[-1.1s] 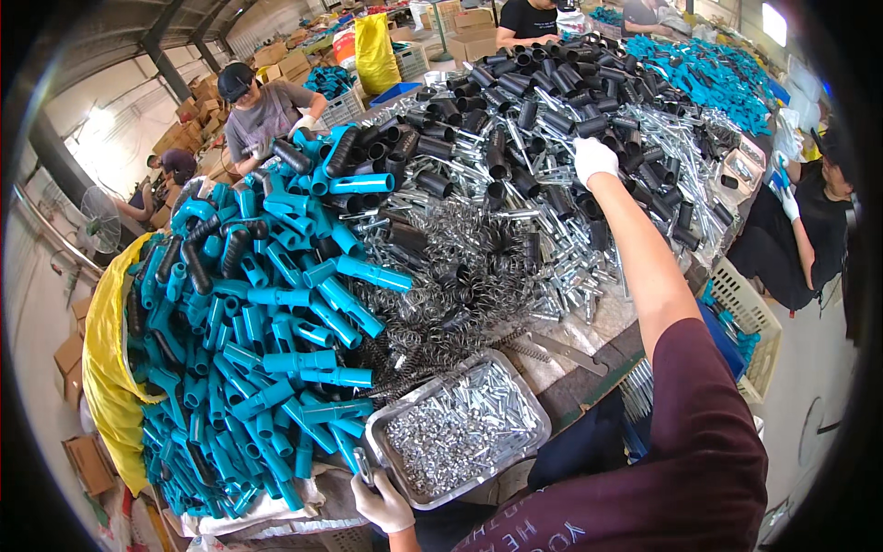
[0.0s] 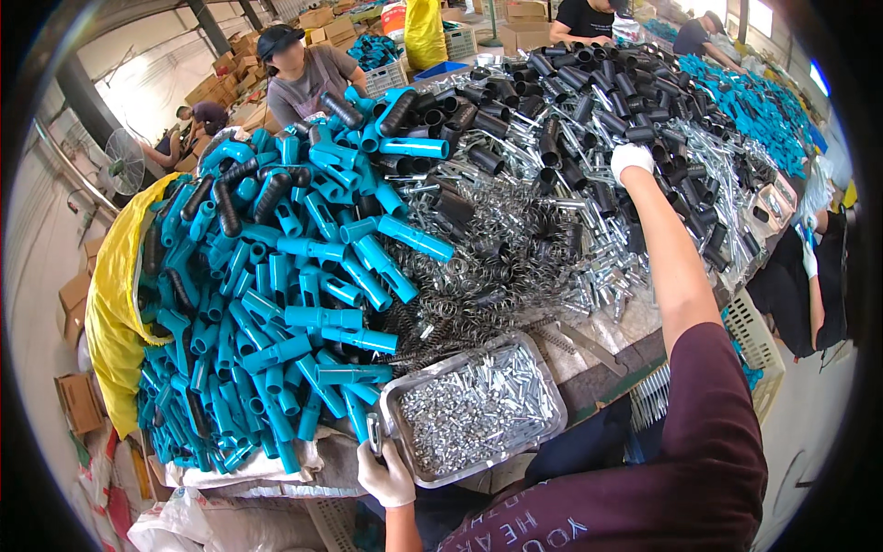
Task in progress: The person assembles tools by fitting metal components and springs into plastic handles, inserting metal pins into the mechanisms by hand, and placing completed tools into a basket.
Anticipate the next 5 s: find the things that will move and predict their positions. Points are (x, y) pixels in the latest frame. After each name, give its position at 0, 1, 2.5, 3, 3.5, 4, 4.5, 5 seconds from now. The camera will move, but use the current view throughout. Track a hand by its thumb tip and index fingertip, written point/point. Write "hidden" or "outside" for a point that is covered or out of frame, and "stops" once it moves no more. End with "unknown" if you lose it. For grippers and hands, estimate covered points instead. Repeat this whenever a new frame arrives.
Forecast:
silver metal cylinder mechanism: (375, 433) (401, 429) (455, 434) stops
left hand: (383, 443)/(378, 442) (407, 443)/(398, 437) (454, 451)/(448, 446) stops
right hand: (623, 154)/(625, 155) (542, 348)/(532, 349) (589, 295)/(594, 284) (604, 290)/(606, 276) (595, 295)/(614, 271) (577, 304)/(584, 291) (581, 293)/(582, 280) (627, 306)/(657, 278)

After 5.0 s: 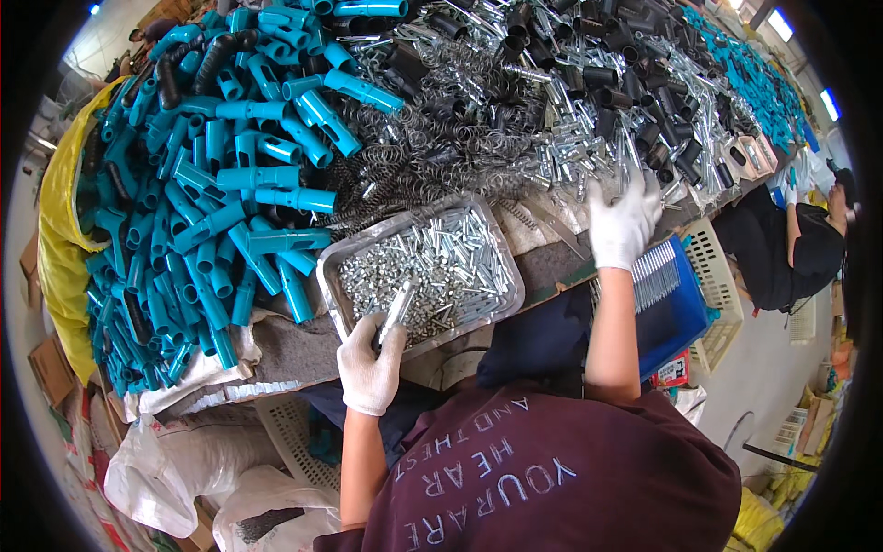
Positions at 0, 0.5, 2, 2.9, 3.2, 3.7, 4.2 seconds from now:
silver metal cylinder mechanism: (397, 310) (419, 333) (389, 293) (424, 316) (415, 324) (427, 316) (419, 314)
steel pin with thick head: hidden hidden (656, 269) (477, 286) (512, 247) (477, 260) (451, 275)
left hand: (398, 329)/(390, 326) (419, 346)/(409, 335) (401, 303)/(397, 305) (431, 337)/(413, 333) (398, 338)/(402, 338) (412, 331)/(420, 342) (421, 328)/(411, 315)
right hand: (591, 189)/(626, 166) (518, 306)/(506, 278) (642, 272)/(648, 271) (488, 270)/(476, 271) (554, 214)/(543, 210) (497, 242)/(485, 245) (460, 268)/(441, 265)

